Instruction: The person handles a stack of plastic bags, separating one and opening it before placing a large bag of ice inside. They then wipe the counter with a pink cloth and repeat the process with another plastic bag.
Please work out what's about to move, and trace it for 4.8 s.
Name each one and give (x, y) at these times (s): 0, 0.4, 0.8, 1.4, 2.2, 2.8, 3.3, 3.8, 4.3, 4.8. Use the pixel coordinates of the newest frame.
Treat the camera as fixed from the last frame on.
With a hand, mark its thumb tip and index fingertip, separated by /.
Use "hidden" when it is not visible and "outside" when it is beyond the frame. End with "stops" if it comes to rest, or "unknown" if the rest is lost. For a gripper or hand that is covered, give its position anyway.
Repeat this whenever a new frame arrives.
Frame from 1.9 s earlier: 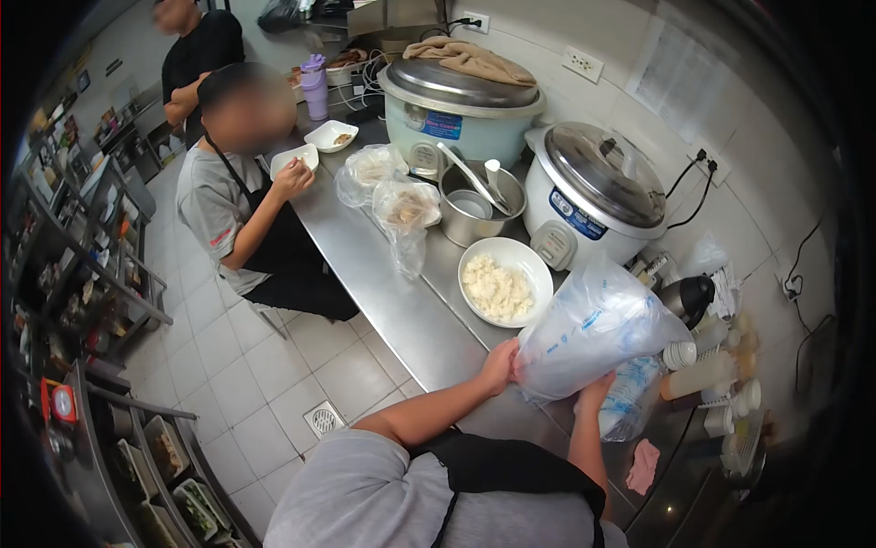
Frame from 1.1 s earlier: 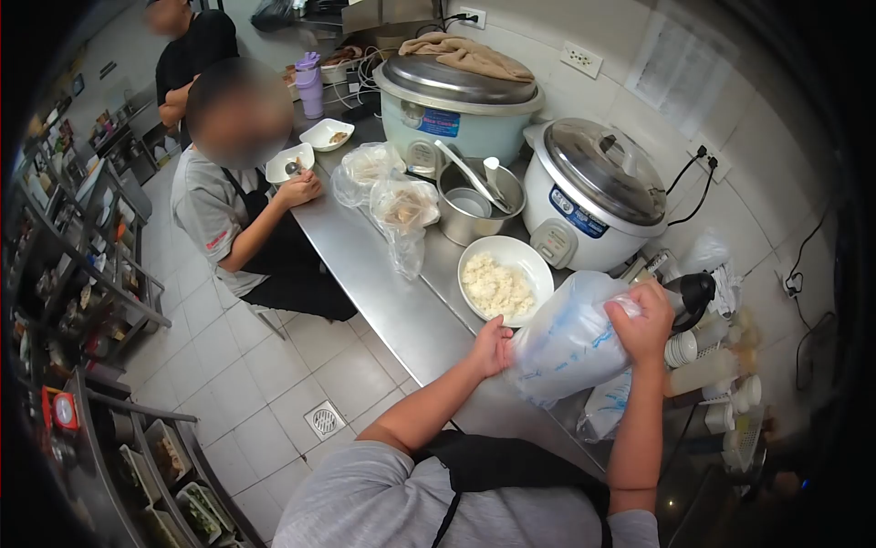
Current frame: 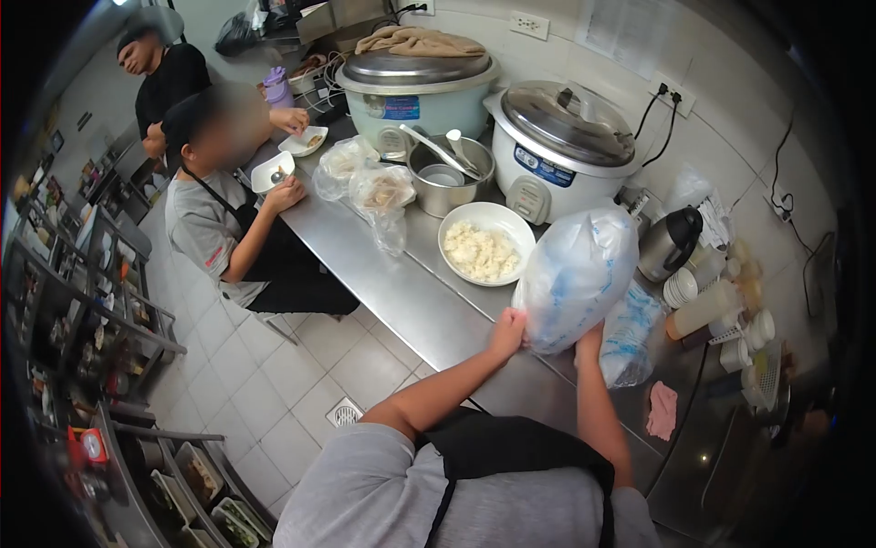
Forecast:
flat pack of plastic bags: (628, 336) (628, 336) (628, 336) (628, 336) (628, 336) (632, 331) (619, 334) (600, 357) stops
clear plastic bag: hidden hidden hidden hidden hidden hidden (604, 379) (612, 390) (525, 356) (385, 295)
left hand: (524, 313)/(522, 321) (525, 354)/(521, 355) (604, 416)/(628, 384) unknown
right hand: (592, 313)/(592, 307) (570, 403)/(566, 394) (657, 417)/(668, 406) (656, 415)/(668, 407) (655, 418)/(668, 407) (607, 376)/(610, 369) (603, 417)/(611, 418) (662, 367)/(659, 363) (611, 353)/(591, 329) (492, 358)/(496, 351)

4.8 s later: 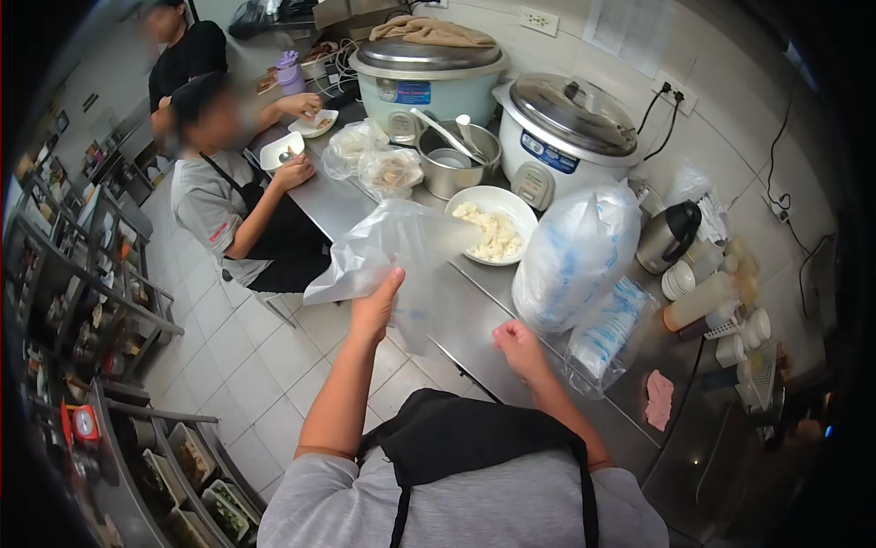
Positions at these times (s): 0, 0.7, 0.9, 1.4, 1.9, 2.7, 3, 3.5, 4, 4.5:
clear plastic bag: (394, 260) (399, 313) (410, 302) (391, 317) (407, 301) (414, 289) (425, 319) (604, 319) (616, 226) (581, 255)
left hand: (405, 273)/(399, 264) (369, 274)/(363, 284) (382, 274)/(373, 282) (382, 269)/(368, 277) (364, 265)/(350, 266) (414, 278)/(416, 289) (401, 252)/(407, 247) (533, 294)/(534, 326) (551, 216)/(580, 213) (526, 266)/(531, 260)
right hand: (495, 332)/(498, 325) (442, 347)/(447, 324) (435, 339)/(444, 276) (425, 328)/(424, 297) (460, 310)/(464, 317) (455, 315)/(469, 285) (466, 334)/(472, 329) (689, 270)/(667, 260) (664, 226)/(651, 223) (590, 275)/(577, 271)

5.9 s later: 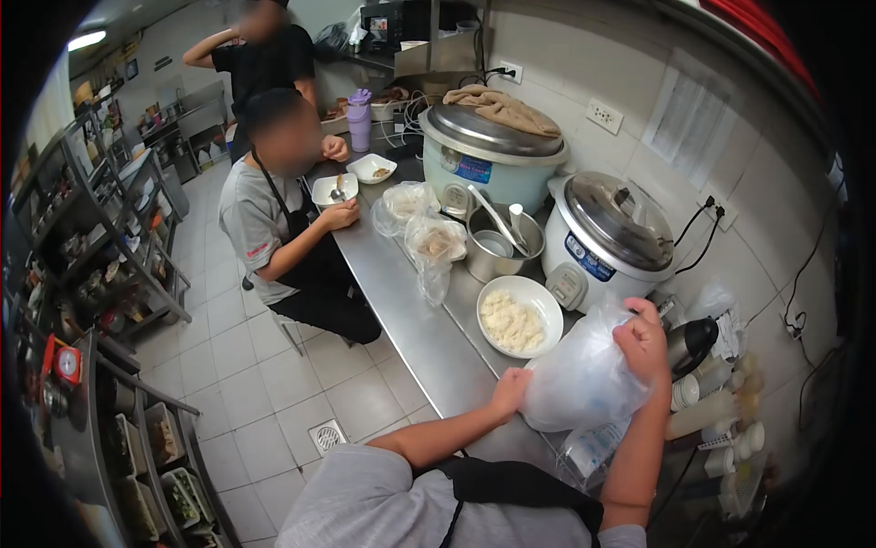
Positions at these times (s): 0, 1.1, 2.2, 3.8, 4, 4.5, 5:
flat pack of plastic bags: (595, 445) (595, 445) (595, 445) (595, 445) (618, 429) (608, 433) (611, 436)
left hand: (525, 370)/(524, 377) (522, 375)/(519, 384) (515, 372)/(510, 373) (508, 382)/(505, 381) (507, 374)/(508, 377) (508, 412)/(504, 419) (524, 438)/(516, 438)
right hand: (619, 339)/(626, 333) (612, 327)/(628, 318) (576, 396)/(579, 386) (598, 479)/(599, 476) (583, 476)/(587, 471) (582, 462)/(587, 454) (587, 465)/(590, 467)

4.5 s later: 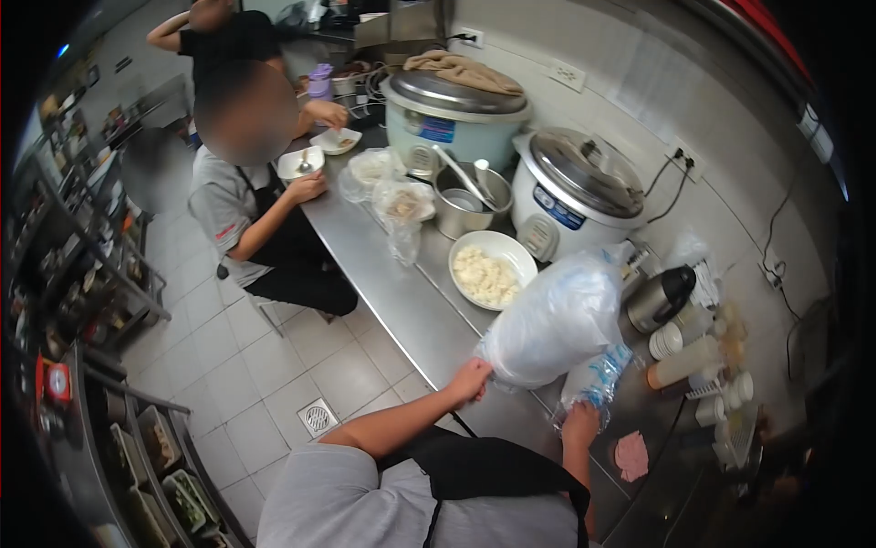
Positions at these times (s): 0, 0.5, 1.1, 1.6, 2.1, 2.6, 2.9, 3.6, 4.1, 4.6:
flat pack of plastic bags: (594, 381) (600, 386) (597, 400) (592, 402) (601, 403) stops
clear plastic bag: hidden hidden hidden (541, 412) (537, 415) (497, 389) (470, 386) (415, 354) (384, 304) (344, 314)
left hand: (491, 365)/(488, 373) (510, 390)/(502, 391) (552, 442)/(557, 431) (536, 413)/(523, 421) (518, 391)/(517, 396) (475, 347)/(481, 353) (451, 338)/(451, 343) (358, 330)/(356, 331) (395, 361)/(402, 364) (377, 339)/(402, 337)
right hand: (571, 412)/(576, 405) (577, 415)/(580, 417) (549, 437)/(554, 437) (522, 432)/(555, 393) (542, 436)/(584, 399) (509, 429)/(539, 388) (507, 396)/(506, 391) (500, 352)/(500, 361) (457, 293)/(474, 262) (420, 351)/(418, 353)

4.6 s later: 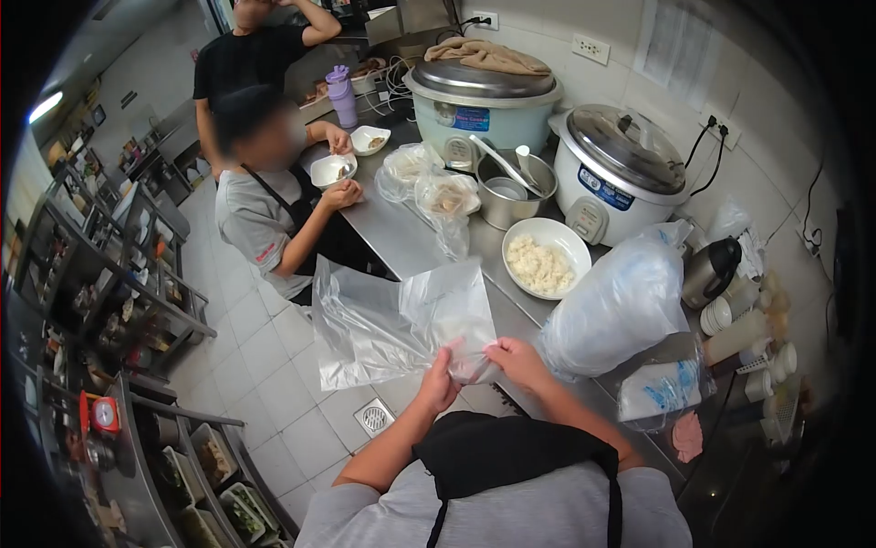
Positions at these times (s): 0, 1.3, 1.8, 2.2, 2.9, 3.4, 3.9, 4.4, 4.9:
clear plastic bag: (404, 322) (464, 342) (499, 344) (493, 383) (569, 400) (664, 366) (676, 336) (625, 307) (613, 307)
left hand: (441, 344)/(464, 338) (417, 358)/(441, 358) (465, 369)/(455, 366) (497, 376)/(470, 377) (552, 363)/(544, 386) (641, 397)/(650, 406) (602, 281)/(611, 260) (584, 282)/(592, 271) (572, 296)/(584, 301)
right hand: (485, 353)/(482, 354) (511, 333)/(520, 347) (539, 321)/(551, 312) (516, 387)/(519, 375) (656, 400)/(627, 396) (714, 280)/(708, 248) (670, 276)/(659, 264) (640, 288)/(630, 281) (636, 276)/(626, 270)

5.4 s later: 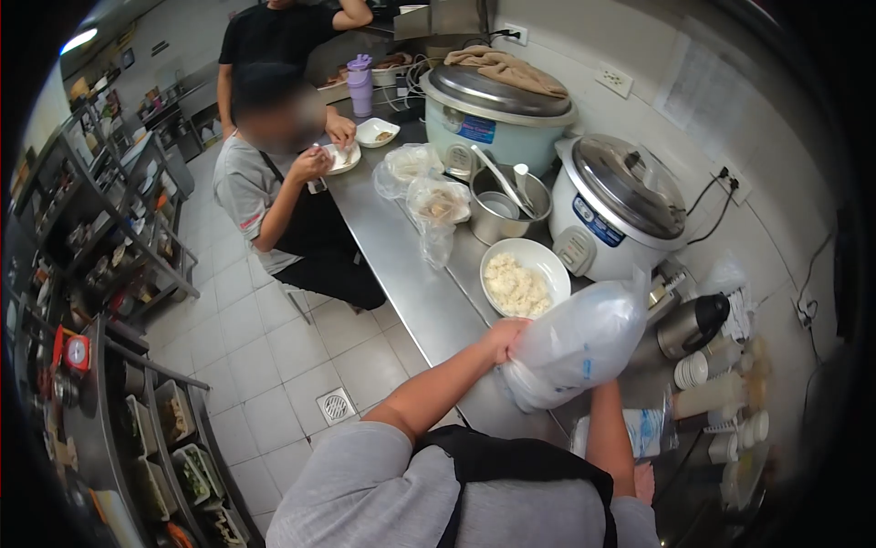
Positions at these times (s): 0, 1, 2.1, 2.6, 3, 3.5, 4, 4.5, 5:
large filled plastic bag with blue print: (575, 347) (597, 331) (539, 303) (533, 310) (557, 324) (551, 324) (563, 341) (558, 367) (567, 387)
clear plastic bag: (579, 342) (586, 345) (585, 345) (583, 349) (582, 352) (576, 356) stops
left hand: (530, 326)/(537, 325) (525, 337)/(540, 343) (523, 318)/(529, 335) (526, 328)/(528, 344) (522, 354)/(525, 366) (517, 337)/(526, 349) (514, 349)/(526, 358) (510, 358)/(523, 367) (509, 358)/(524, 368)
right hand: (598, 337)/(589, 329) (598, 371)/(586, 359) (603, 315)/(628, 308) (613, 334)/(629, 313) (625, 318)/(642, 303) (615, 340)/(634, 335) (625, 349)/(635, 340) (623, 342)/(634, 344) (621, 339)/(633, 344)

